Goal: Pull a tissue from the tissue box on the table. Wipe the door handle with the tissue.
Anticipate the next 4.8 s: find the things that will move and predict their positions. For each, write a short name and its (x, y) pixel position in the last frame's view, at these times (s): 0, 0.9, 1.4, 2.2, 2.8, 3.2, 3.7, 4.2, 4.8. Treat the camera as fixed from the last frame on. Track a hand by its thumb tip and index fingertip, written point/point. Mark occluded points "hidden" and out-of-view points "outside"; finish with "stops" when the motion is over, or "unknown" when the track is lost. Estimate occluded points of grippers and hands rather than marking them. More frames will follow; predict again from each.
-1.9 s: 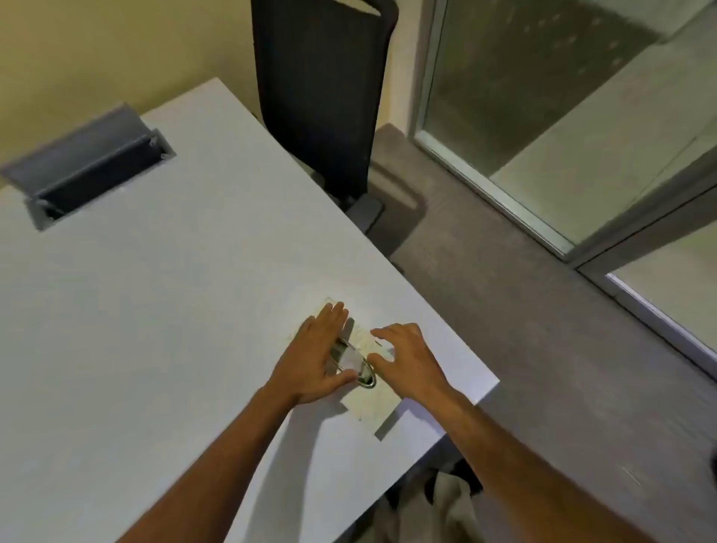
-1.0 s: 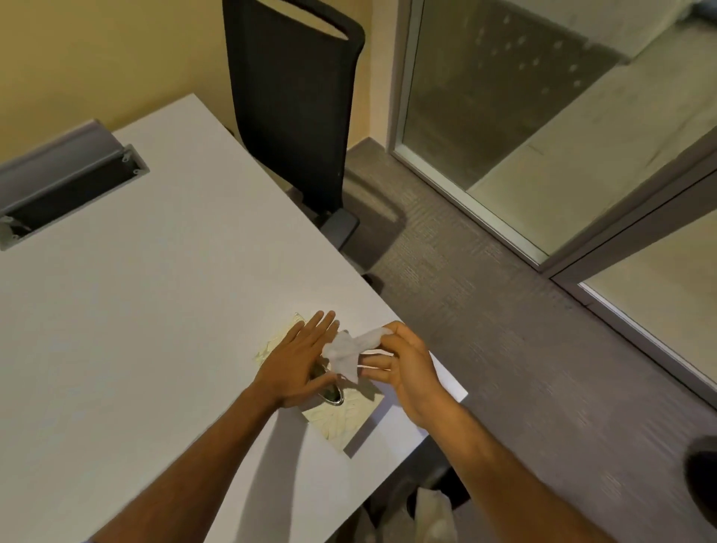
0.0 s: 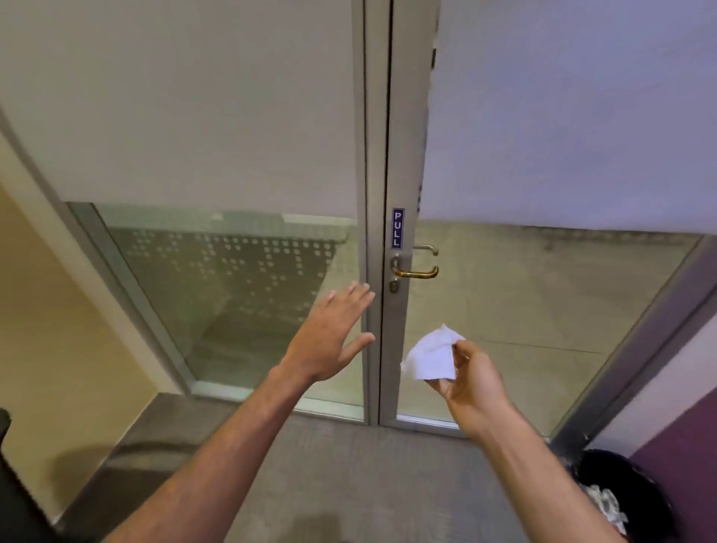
white paper tissue: (432, 355) (440, 248) (435, 276) (396, 270) (393, 266) (435, 260) (435, 276) (375, 277) (391, 261)
left hand: (374, 333)/(367, 292) (416, 216)/(428, 194) (417, 213)/(428, 198) stops
right hand: (448, 342)/(437, 331) (445, 247)/(441, 254) (445, 269)/(432, 271) (396, 271)/(403, 280) (400, 281)/(399, 273) (445, 265)/(440, 260) (438, 273)/(432, 269) (377, 277)/(376, 270) (389, 260)/(396, 261)

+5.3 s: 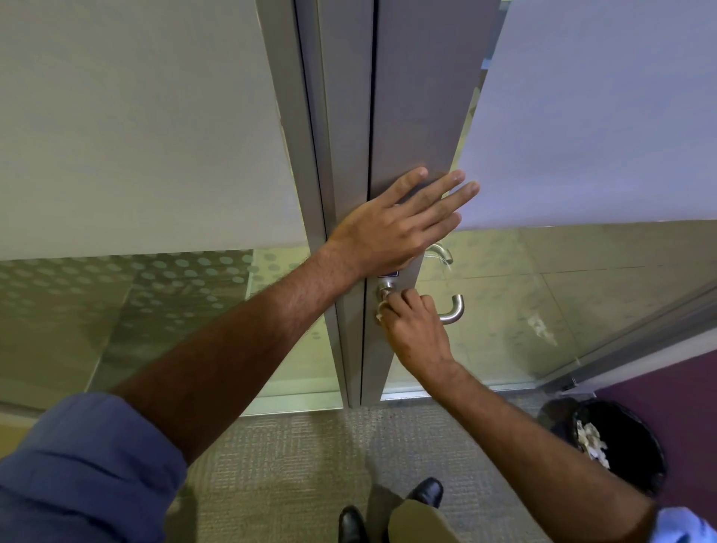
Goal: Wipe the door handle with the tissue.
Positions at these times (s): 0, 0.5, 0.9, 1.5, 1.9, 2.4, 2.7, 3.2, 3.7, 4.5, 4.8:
white paper tissue: (381, 310) (479, 308) (453, 298) (447, 310) (387, 309) (389, 307) (450, 304) (453, 297) (438, 342) (384, 328) (382, 308)
right hand: (396, 326)/(390, 316) (486, 310)/(480, 306) (453, 295)/(450, 293) (457, 313)/(461, 309) (384, 327)/(388, 315) (385, 327)/(377, 315) (470, 308)/(470, 301) (460, 292)/(465, 309) (439, 343)/(429, 344) (383, 325)/(382, 319) (380, 309)/(376, 303)

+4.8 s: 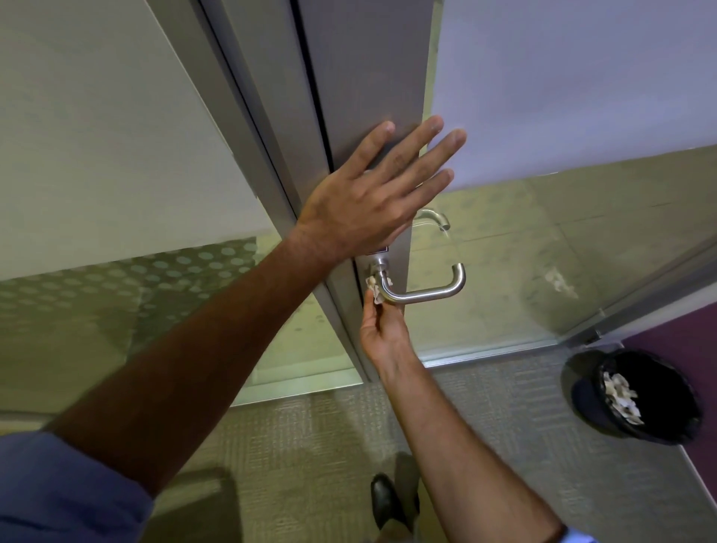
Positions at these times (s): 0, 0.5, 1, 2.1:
white paper tissue: (378, 288) (399, 278) (396, 290) (539, 302)
left hand: (423, 186)/(441, 148) (420, 185)/(442, 149) (424, 189)/(442, 150) (453, 213)/(488, 166)
right hand: (375, 290)/(371, 284) (400, 278)/(401, 270) (385, 301)/(384, 286) (546, 303)/(544, 290)

